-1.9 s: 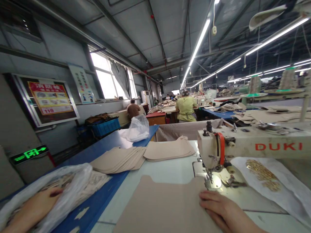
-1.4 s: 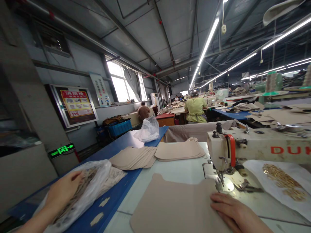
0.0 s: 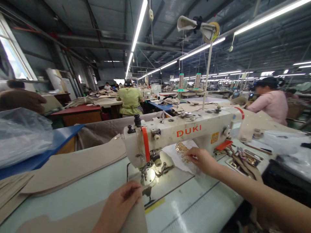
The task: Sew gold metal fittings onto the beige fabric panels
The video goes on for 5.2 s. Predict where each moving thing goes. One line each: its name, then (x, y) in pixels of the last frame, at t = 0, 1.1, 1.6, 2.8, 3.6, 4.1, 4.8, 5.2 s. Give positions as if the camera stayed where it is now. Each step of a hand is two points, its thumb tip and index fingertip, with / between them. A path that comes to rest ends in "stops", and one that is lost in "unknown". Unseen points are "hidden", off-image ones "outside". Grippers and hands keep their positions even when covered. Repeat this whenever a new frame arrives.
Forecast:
small beige fabric tab: (144, 187) (146, 191) (143, 190) (141, 195) (139, 193) (139, 193) (139, 192) (140, 194)
gold metal ring fitting: hidden (166, 175) (148, 186) (143, 194) (139, 196) (141, 192) (141, 190) (143, 192)
left hand: (141, 190)/(142, 197) (141, 197)/(147, 196) (138, 193)/(142, 194) (144, 192)/(138, 198) (137, 199)/(136, 199) (139, 197)/(133, 198) (140, 195)/(135, 195) (141, 196)/(137, 196)
right hand: (189, 158)/(184, 159) (165, 176)/(165, 177) (147, 190)/(150, 185) (145, 195)/(145, 193) (139, 207)/(140, 195) (142, 193)/(144, 196) (139, 195)/(143, 188) (144, 194)/(145, 199)

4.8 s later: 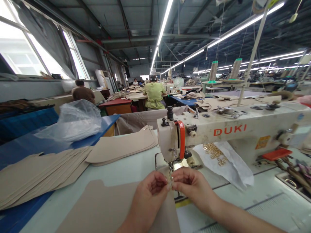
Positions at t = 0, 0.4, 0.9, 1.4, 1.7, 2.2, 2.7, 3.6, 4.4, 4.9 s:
beige fabric panel: (117, 207) (117, 207) (117, 207) (112, 231) (116, 230) (117, 231) (121, 226) (122, 219) (120, 221) (119, 224)
small beige fabric tab: (170, 183) (170, 185) (166, 179) (166, 182) (169, 181) (171, 189) (171, 187) (171, 187) (171, 186) (170, 182)
left hand: (171, 186)/(166, 185) (172, 188)/(167, 186) (158, 198)/(162, 182) (162, 193)/(167, 191) (166, 188)/(170, 195) (166, 187)/(169, 193) (167, 186)/(170, 194) (168, 186)/(171, 192) (170, 184)/(173, 191) (169, 187)/(174, 189)
right hand: (171, 186)/(172, 180) (174, 186)/(175, 191) (175, 185)/(173, 188) (174, 186)/(169, 188) (174, 183)/(170, 186) (185, 207)/(181, 207) (175, 210)/(177, 210) (176, 217)/(179, 216) (175, 210)/(177, 209) (173, 203)/(175, 201)

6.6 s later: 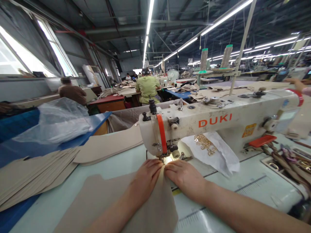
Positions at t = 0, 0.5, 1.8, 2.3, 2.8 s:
beige fabric panel: (117, 201) (117, 197) (119, 193) (97, 231) hidden
left hand: (160, 168)/(164, 166) (159, 173)/(164, 167) (159, 169)/(163, 164) (150, 214)/(151, 184) unknown
right hand: (166, 180)/(165, 177) (166, 187)/(168, 186) (166, 182)/(167, 181) (162, 203)/(161, 202) (161, 197)/(154, 196)

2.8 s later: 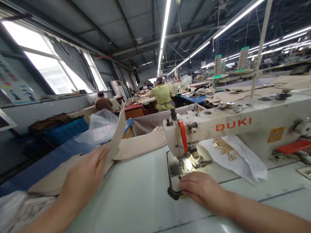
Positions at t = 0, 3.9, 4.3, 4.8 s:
right hand: (184, 192)/(178, 191) (186, 208)/(176, 199) (184, 202)/(176, 185) (187, 179)/(183, 181)

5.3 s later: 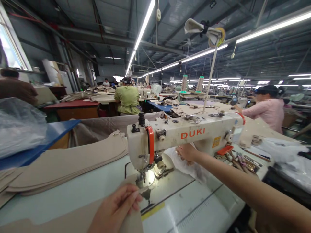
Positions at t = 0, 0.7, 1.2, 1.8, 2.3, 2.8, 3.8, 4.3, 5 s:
left hand: (138, 193)/(140, 196) (137, 194)/(139, 199) (138, 193)/(138, 197) (138, 194)/(138, 199) (136, 194)/(137, 200) (136, 193)/(137, 200) (136, 194)/(136, 199) (137, 194)/(137, 200) (136, 196)/(137, 202)
right hand: (174, 150)/(174, 147) (182, 162)/(181, 162) unknown

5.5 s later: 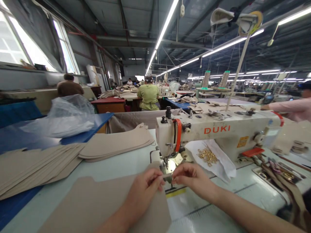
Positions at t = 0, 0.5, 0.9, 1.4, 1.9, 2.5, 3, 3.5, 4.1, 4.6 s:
gold metal ring fitting: (173, 178) (170, 172) (170, 172) (172, 172) (171, 174) (170, 173) (171, 175) (171, 174) (170, 177) (166, 177)
left hand: (163, 176)/(164, 181) (163, 178)/(166, 183) (164, 177)/(166, 182) (164, 177)/(165, 181) (165, 179)/(166, 183) (164, 181)/(166, 186) (168, 180)/(169, 185) (169, 175)/(166, 178) (166, 172)/(166, 175) (166, 181)/(165, 180)
right hand: (174, 179)/(175, 178) (173, 175)/(171, 171) (174, 174)/(171, 174) (174, 175)/(170, 174) (175, 175)/(170, 174) (175, 175)/(170, 174) (175, 178)/(168, 175) (172, 174)/(172, 171) (170, 177)/(171, 177) (166, 179)/(168, 177)

